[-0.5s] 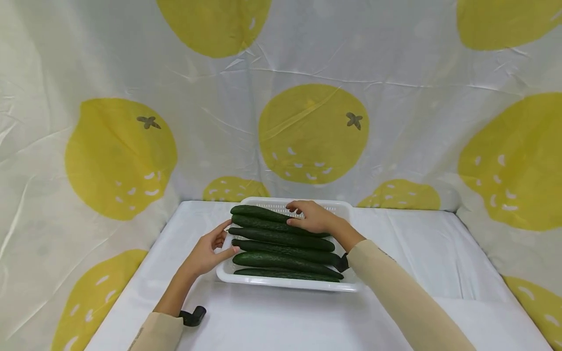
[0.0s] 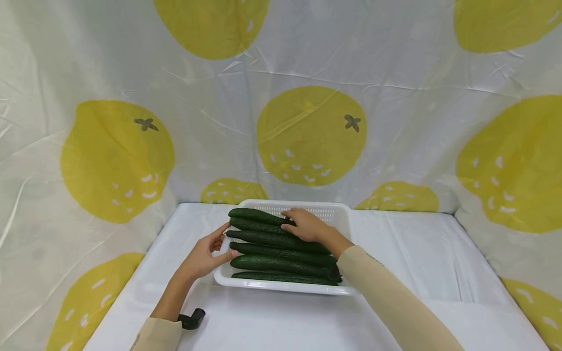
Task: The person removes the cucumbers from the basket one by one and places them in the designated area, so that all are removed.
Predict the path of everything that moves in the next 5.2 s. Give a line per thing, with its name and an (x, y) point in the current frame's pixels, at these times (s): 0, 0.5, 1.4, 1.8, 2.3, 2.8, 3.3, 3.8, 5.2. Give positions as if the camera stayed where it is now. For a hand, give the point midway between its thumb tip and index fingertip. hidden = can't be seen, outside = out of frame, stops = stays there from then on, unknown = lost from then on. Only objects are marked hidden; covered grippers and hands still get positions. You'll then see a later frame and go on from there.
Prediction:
dark green cucumber: (278, 220) (279, 220) (280, 211) (286, 201) (294, 188) (314, 178) (366, 197) (411, 214) (413, 232)
right hand: (275, 222) (272, 223) (272, 212) (280, 200) (293, 188) (312, 179) (359, 197) (404, 214) (394, 230)

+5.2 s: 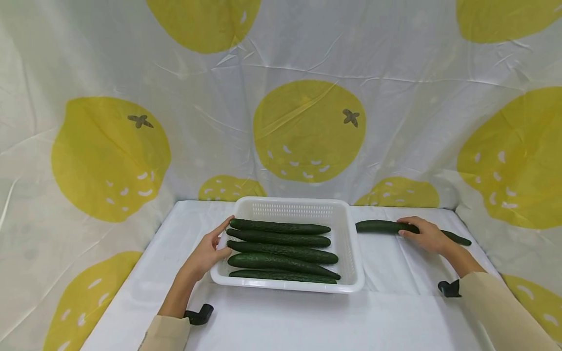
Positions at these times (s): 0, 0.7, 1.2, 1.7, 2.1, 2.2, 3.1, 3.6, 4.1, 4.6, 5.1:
dark green cucumber: (280, 227) (280, 227) (280, 227) (280, 227) (280, 227) (280, 227) (280, 227) (281, 225) (283, 211) (303, 198) (345, 205)
right hand: (393, 227) (380, 208) (341, 192) (306, 193) (288, 200) (285, 204) (277, 228) (279, 227) (284, 211) (305, 199) (345, 205)

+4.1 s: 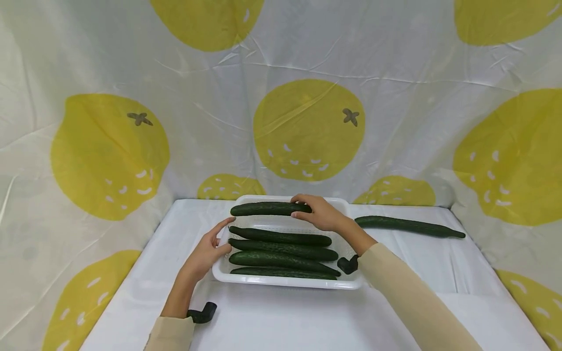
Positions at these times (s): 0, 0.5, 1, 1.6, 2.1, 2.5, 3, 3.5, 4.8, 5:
dark green cucumber: (284, 209) (305, 196) (346, 202) (392, 215) (417, 226) (419, 235) (414, 237) stops
right hand: (285, 209) (307, 197) (345, 203) (388, 216) (416, 227) (413, 235) (404, 237) (397, 226) (309, 205) (297, 208)

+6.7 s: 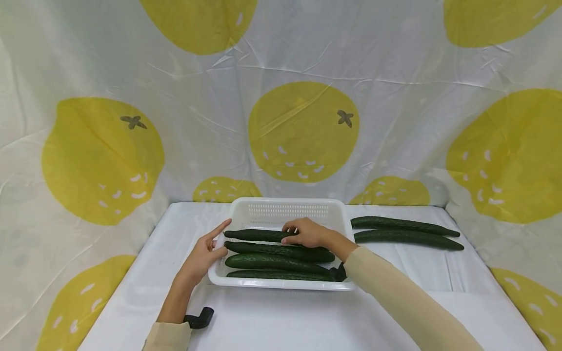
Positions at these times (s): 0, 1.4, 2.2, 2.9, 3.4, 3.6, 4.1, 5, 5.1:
dark green cucumber: (277, 236) (298, 210) (364, 213) (406, 227) (412, 241) (412, 246) stops
right hand: (275, 238) (305, 211) (364, 214) (402, 226) (409, 241) (406, 245) (405, 245) (388, 227) (384, 225)

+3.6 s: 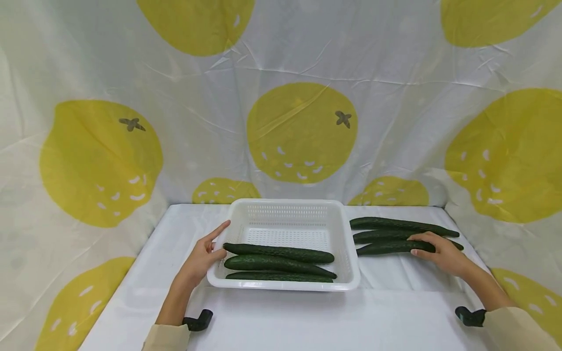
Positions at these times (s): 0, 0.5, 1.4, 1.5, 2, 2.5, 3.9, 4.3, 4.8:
right hand: (406, 246) (404, 246) (387, 227) (384, 225) (361, 214) (331, 208) (268, 230) (268, 245) (270, 253)

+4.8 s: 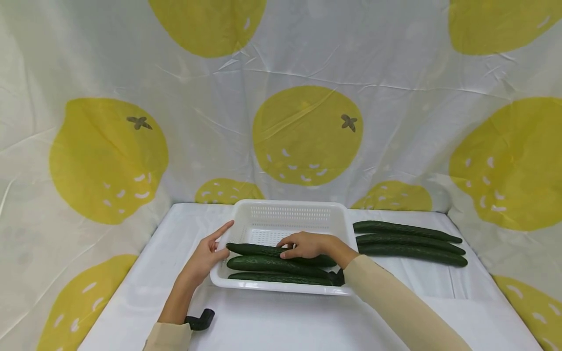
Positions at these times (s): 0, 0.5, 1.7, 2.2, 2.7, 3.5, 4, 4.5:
dark green cucumber: (281, 252) (281, 251) (288, 218) (327, 217) (371, 224) (418, 241) (422, 258) (421, 263)
right hand: (273, 254) (275, 252) (289, 218) (324, 217) (364, 223) (412, 242) (411, 257) (406, 262)

